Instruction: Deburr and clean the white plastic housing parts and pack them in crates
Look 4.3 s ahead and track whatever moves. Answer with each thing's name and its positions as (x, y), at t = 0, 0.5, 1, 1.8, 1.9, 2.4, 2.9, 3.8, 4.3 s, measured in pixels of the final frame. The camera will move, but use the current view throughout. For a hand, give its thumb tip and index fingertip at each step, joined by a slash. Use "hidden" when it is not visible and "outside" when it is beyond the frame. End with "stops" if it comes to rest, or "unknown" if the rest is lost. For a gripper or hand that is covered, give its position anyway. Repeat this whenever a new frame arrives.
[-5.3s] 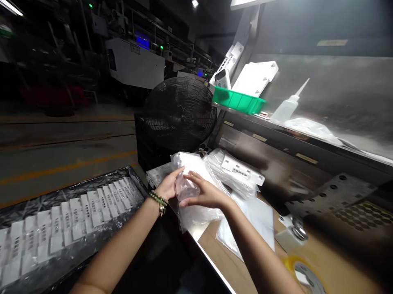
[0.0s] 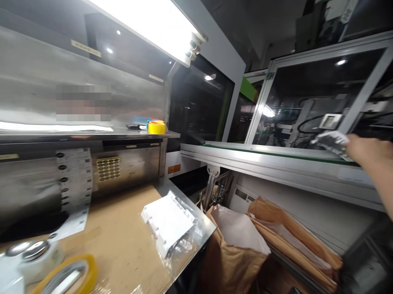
white plastic housing: (330, 144) (82, 264) hidden hidden outside outside outside outside hidden
right hand: (340, 125)/(345, 137) (155, 255)/(152, 240) outside outside outside outside outside outside outside

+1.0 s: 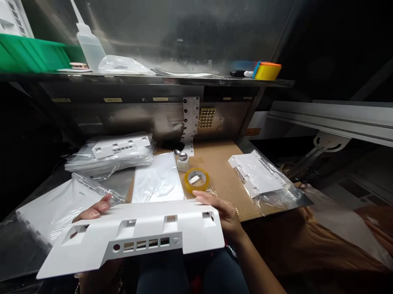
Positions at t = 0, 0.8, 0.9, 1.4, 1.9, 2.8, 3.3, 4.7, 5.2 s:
white plastic housing: (138, 235) (179, 221) (182, 220) (185, 217) (178, 214) (175, 217) (174, 218) (135, 208) (139, 209)
small white wiping pad: (195, 179) (195, 179) (195, 179) (195, 179) (195, 179) (195, 179) (195, 179) (195, 179) (190, 153)
left hand: (78, 266)/(101, 218) (144, 249)/(134, 215) (152, 255)/(137, 215) (118, 214)/(140, 194) (112, 212)/(144, 188) (114, 210)/(145, 191) (153, 229)/(155, 224) (97, 220)/(119, 192) (109, 219)/(125, 197)
right hand: (205, 210)/(199, 199) (215, 210)/(213, 192) (215, 210)/(214, 194) (232, 217)/(224, 206) (231, 212)/(222, 201) (228, 219)/(222, 204) (221, 209)/(217, 196) (194, 180)/(191, 180) (189, 154)/(189, 152)

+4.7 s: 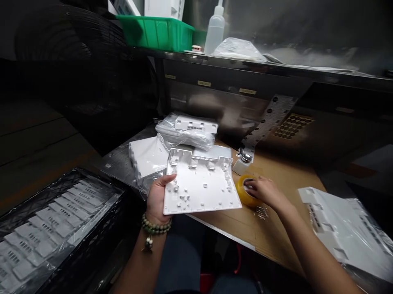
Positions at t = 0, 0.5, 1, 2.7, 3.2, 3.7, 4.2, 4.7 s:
white plastic housing: (201, 183) (200, 185) (206, 184) (196, 188) (193, 193) (198, 215) (215, 203) (215, 201)
small white wiping pad: (249, 186) (256, 158) (247, 155) (265, 214) (250, 214) (266, 181) (253, 177) (228, 174)
left hand: (178, 176)/(191, 163) (181, 180)/(192, 168) (189, 179)/(198, 169) (170, 188)/(176, 168) (164, 196)/(165, 174) (164, 219)/(159, 210) (199, 208)/(187, 170) (219, 206)/(207, 172)
right hand: (247, 187)/(243, 185) (256, 159)/(255, 156) (248, 155)/(248, 157) (268, 217)/(267, 214) (256, 219)/(253, 215) (270, 187)/(268, 183) (260, 184)/(261, 180) (235, 181)/(234, 177)

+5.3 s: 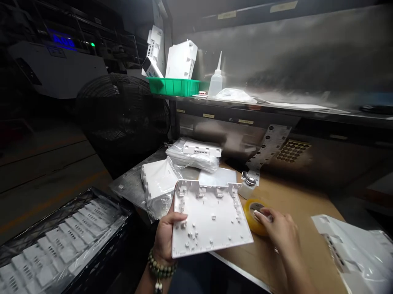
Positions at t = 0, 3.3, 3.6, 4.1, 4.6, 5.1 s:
white plastic housing: (210, 217) hidden (247, 283) (320, 286) (285, 283) (207, 233)
clear plastic bag: (218, 177) (218, 177) (218, 177) (218, 177) (226, 194) (229, 187)
right hand: (258, 210)/(262, 211) outside outside/(279, 280) outside outside/(313, 286) (246, 224)/(230, 221)

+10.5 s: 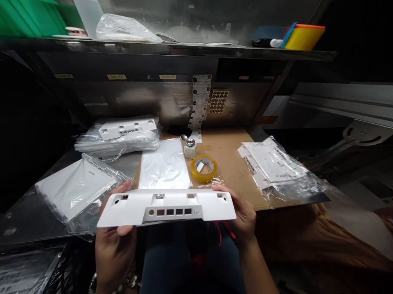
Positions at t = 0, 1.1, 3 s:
white plastic housing: (167, 206) (179, 204) hidden
small white wiping pad: (200, 167) (200, 167) (169, 195)
left hand: (136, 205)/(132, 187) (137, 214)/(137, 190) unknown
right hand: (221, 201)/(219, 188) (226, 200)/(227, 185) (174, 204)/(171, 197)

